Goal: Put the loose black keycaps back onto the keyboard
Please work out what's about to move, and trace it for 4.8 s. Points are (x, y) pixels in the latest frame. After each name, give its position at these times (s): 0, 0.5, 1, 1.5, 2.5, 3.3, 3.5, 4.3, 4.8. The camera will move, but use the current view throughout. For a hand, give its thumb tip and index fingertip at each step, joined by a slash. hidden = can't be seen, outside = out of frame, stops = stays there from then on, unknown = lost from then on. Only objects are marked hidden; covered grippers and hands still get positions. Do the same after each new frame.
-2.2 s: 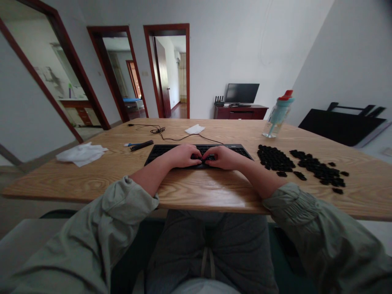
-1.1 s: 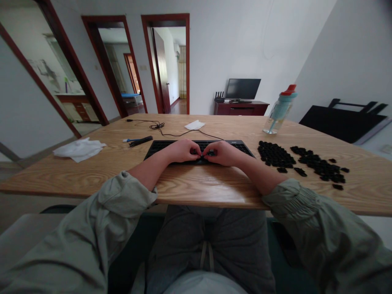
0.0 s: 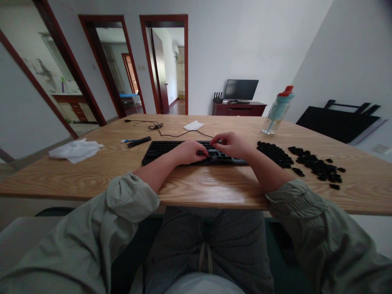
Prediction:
black keycap: (208, 157) (209, 155) (209, 155) (205, 152) (195, 156) (193, 149) (194, 144) (145, 151) (147, 143)
left hand: (204, 158)/(208, 158) (204, 159)/(209, 159) (205, 159)/(209, 159) (202, 155)/(206, 153) (191, 159)/(196, 157) (192, 153)/(194, 150) (194, 148)/(193, 144) (148, 154)/(147, 152) (147, 146)/(148, 144)
right hand: (214, 146)/(210, 146) (215, 156)/(209, 155) (214, 157)/(210, 158) (217, 149)/(211, 149) (218, 146)/(215, 147) (224, 137)/(221, 138) (216, 144)/(212, 142) (217, 149)/(214, 149) (217, 150)/(213, 150)

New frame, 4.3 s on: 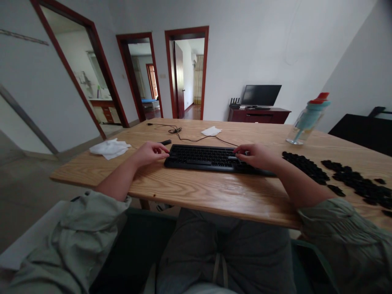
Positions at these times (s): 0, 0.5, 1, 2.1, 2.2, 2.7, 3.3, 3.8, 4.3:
left hand: (170, 156)/(169, 154) (169, 148)/(169, 146) (175, 150)/(175, 149) (172, 151)/(175, 153) stops

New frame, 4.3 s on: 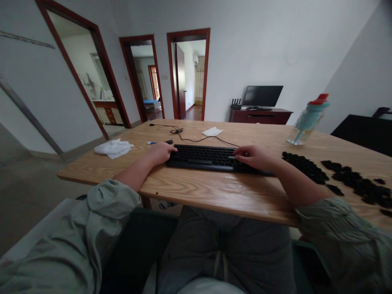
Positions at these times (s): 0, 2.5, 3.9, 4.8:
black keycap: hidden hidden (319, 170) (230, 148)
left hand: (169, 150)/(176, 148) (220, 266)/(219, 266) (218, 258)/(227, 260) (227, 152)/(226, 147)
right hand: (235, 157)/(233, 157) (286, 262)/(271, 249) (315, 172)/(313, 171) (233, 145)/(232, 154)

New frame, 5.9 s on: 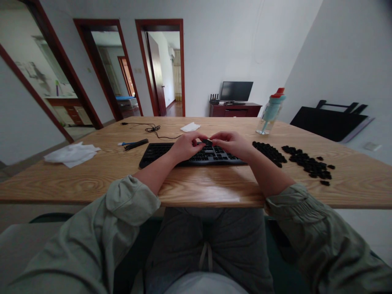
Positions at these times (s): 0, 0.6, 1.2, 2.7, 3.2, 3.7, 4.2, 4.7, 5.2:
black keycap: (208, 142) (218, 141) (221, 142) (216, 146) stops
left hand: (205, 144)/(209, 140) (216, 142)/(218, 140) (220, 149)/(218, 139) (216, 148)/(218, 147) (214, 148)/(217, 147) (211, 148)/(216, 146) stops
right hand: (212, 142)/(210, 142) (219, 147)/(217, 141) (220, 137)/(224, 135) (218, 148)/(215, 148) (218, 148)/(217, 150) (220, 147)/(218, 149) (220, 151)/(217, 150) stops

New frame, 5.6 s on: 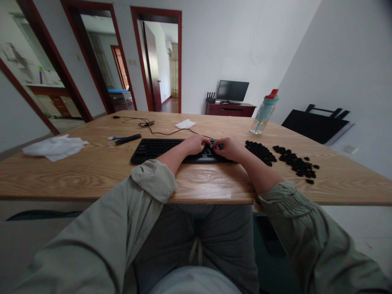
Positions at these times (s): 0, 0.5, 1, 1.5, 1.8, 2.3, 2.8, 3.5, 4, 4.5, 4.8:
left hand: (202, 146)/(211, 145) (202, 146)/(212, 146) (201, 147)/(211, 147) (202, 146)/(211, 146) (203, 147)/(211, 146) (202, 147)/(212, 146) (202, 147)/(212, 147) (212, 147)/(212, 144) (212, 146)/(211, 145) (212, 149)/(212, 147) (211, 150)/(209, 150)
right hand: (215, 150)/(212, 148) (215, 148)/(211, 147) (214, 150)/(210, 149) (214, 148)/(211, 148) (214, 150)/(210, 150) (215, 149)/(210, 149) (215, 150)/(210, 149) (226, 135)/(222, 134) (228, 138)/(229, 140) (227, 139)/(227, 142) (226, 140)/(227, 143)

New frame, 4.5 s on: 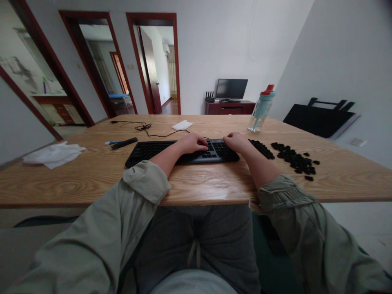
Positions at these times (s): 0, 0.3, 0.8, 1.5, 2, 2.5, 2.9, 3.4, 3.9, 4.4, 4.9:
left hand: (207, 149)/(208, 147) (207, 150)/(205, 150) (203, 149)/(203, 147) (202, 151)/(203, 148) (202, 151)/(204, 151) (195, 153)/(205, 150) (198, 152)/(206, 151) (197, 152)/(205, 151) (171, 131)/(178, 127) (133, 139)/(137, 137) unknown
right hand: (223, 138)/(224, 141) (223, 139)/(223, 142) (221, 140)/(222, 143) (221, 140)/(221, 142) (221, 141)/(221, 143) (220, 141)/(221, 144) (222, 141)/(221, 144) (224, 140)/(222, 143) (207, 151)/(201, 149) (206, 153)/(201, 151) (203, 158)/(199, 152)

